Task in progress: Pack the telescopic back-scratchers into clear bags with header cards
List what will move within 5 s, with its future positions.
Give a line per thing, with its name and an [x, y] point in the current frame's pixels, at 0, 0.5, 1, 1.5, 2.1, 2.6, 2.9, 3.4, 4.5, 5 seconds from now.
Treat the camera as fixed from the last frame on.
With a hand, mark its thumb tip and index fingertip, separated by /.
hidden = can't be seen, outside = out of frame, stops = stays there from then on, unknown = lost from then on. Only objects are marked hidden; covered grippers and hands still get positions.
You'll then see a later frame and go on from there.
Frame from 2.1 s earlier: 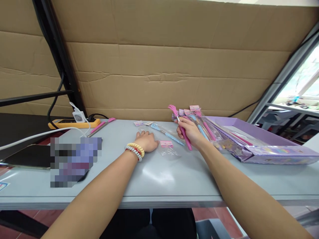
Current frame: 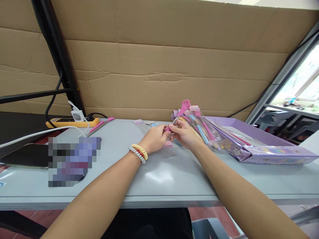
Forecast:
pink telescopic back-scratcher: [176, 119] [183, 129] [174, 139] [180, 127] [174, 114] [183, 122] [183, 123] [187, 121] [184, 120] [183, 117]
pink handle grip: [169, 128] [169, 134] [160, 135] [163, 130] [164, 122] [171, 132] [170, 133] [171, 131] [165, 132] [165, 133]
left hand: [170, 131]/[170, 134] [174, 137]/[166, 140] [161, 138]/[155, 142] [168, 133]/[163, 136] [165, 124]/[166, 126] [180, 143]/[172, 138] [182, 145]/[168, 140] [183, 142]/[166, 143] [177, 149]/[167, 133] [177, 137]/[169, 135]
right hand: [169, 126]/[173, 127] [165, 126]/[167, 138] [158, 133]/[169, 144] [163, 123]/[169, 135] [164, 107]/[173, 110] [165, 117]/[177, 118] [167, 117]/[179, 116] [173, 115]/[187, 117] [161, 115]/[157, 123] [159, 118]/[157, 122]

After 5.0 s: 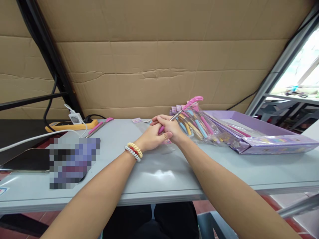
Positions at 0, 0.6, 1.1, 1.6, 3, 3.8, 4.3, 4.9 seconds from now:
pink telescopic back-scratcher: [179, 113] [186, 113] [189, 114] [157, 114] [147, 124] [162, 115] [163, 118] [162, 119]
pink handle grip: [161, 130] [156, 128] [141, 125] [131, 122] [105, 124] stops
left hand: [174, 133]/[167, 132] [170, 131]/[155, 135] [148, 126]/[140, 131] [131, 127]/[132, 126] [126, 126]/[115, 127] [160, 125]/[161, 122] [147, 126]/[151, 126] [147, 127]/[155, 123]
right hand: [156, 115]/[154, 120] [163, 114]/[160, 112] [166, 115]/[163, 112] [157, 123]/[158, 125] [154, 132]/[154, 134] [158, 115]/[157, 123] [184, 103]/[177, 111] [175, 107]/[175, 114]

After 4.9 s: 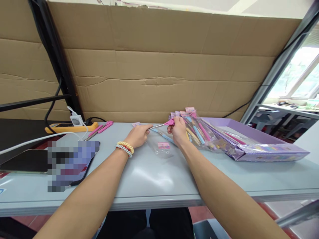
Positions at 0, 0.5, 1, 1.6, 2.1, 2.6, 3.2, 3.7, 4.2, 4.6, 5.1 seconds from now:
pink telescopic back-scratcher: [161, 125] [125, 125] [111, 130] [106, 131] stops
left hand: [147, 132]/[154, 128] [123, 130]/[122, 130] [117, 131]/[111, 130] [126, 129]/[113, 128] [126, 130]/[114, 128] [125, 130]/[115, 128] [124, 129]/[113, 127] [136, 130]/[128, 128] [158, 143]/[153, 141] stops
right hand: [174, 113]/[175, 120] [168, 116]/[169, 116] [160, 121]/[159, 121] [157, 124]/[157, 125] [155, 126]/[155, 127] [155, 126]/[155, 129] [154, 127]/[154, 131] [154, 127]/[155, 133] [157, 137]/[158, 136] [163, 135]/[165, 131] [166, 140]/[165, 134]

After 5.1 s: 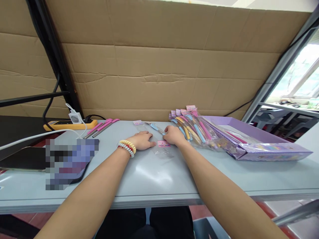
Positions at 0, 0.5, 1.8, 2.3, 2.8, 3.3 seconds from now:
long clear plastic bag: [156, 142] [156, 142] [130, 179] [151, 188] [145, 185] [142, 185]
pink header card: [138, 123] [138, 123] [145, 134] [151, 137] [153, 134] [155, 132]
left hand: [156, 143]/[152, 138] [156, 144]/[153, 138] [143, 134]/[142, 131] [149, 131]/[150, 133] [149, 128]/[151, 123] [150, 128]/[152, 127]
right hand: [166, 138]/[165, 133] [165, 135]/[164, 133] [162, 130]/[162, 132] [155, 134]/[156, 130] [158, 128]/[156, 126] [162, 127]/[158, 129]

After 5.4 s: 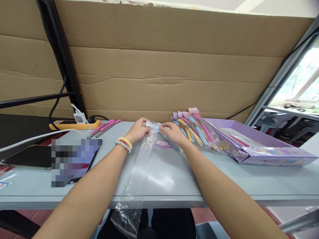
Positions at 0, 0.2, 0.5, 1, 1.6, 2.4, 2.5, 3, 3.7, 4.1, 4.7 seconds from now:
long clear plastic bag: [138, 176] [138, 178] [141, 178] [147, 173] [158, 158] [155, 153] [156, 142] [209, 106] [238, 127] hidden hidden
pink header card: [150, 125] [152, 128] [156, 128] [162, 144] stops
left hand: [151, 129]/[150, 123] [155, 133]/[155, 126] [156, 130]/[154, 126] [148, 130]/[148, 130] [141, 129]/[139, 126] [141, 124]/[139, 118] [137, 120]/[135, 116] [132, 113]/[126, 112] [139, 120]/[136, 117] [149, 132]/[148, 130] [165, 150]/[165, 146]

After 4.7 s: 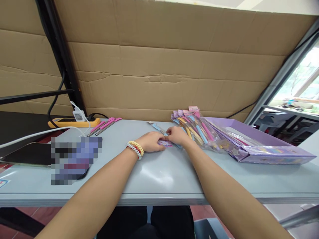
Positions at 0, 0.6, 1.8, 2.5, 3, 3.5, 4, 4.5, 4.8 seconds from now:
blue telescopic back-scratcher: [165, 133] [166, 127] [138, 116] [141, 117] [144, 117] [159, 114] [190, 109] [159, 106] [141, 107]
clear bag with pink header: [164, 133] [164, 125] [133, 114] [136, 115] [138, 116] [144, 115] [134, 133] [144, 145] [144, 145]
left hand: [165, 148]/[165, 145] [160, 125]/[157, 131] [144, 113]/[139, 117] [143, 113]/[141, 116] [135, 109]/[135, 114] [130, 112]/[130, 112] [132, 122]/[128, 120] [153, 119]/[148, 123] [149, 117]/[151, 118]
right hand: [164, 139]/[167, 136] [165, 128]/[165, 129] [164, 131]/[162, 128] [159, 125]/[159, 123] [165, 122]/[165, 124] [178, 113]/[180, 118] [204, 118]/[201, 119] [171, 118]/[175, 121] [152, 131]/[157, 131]

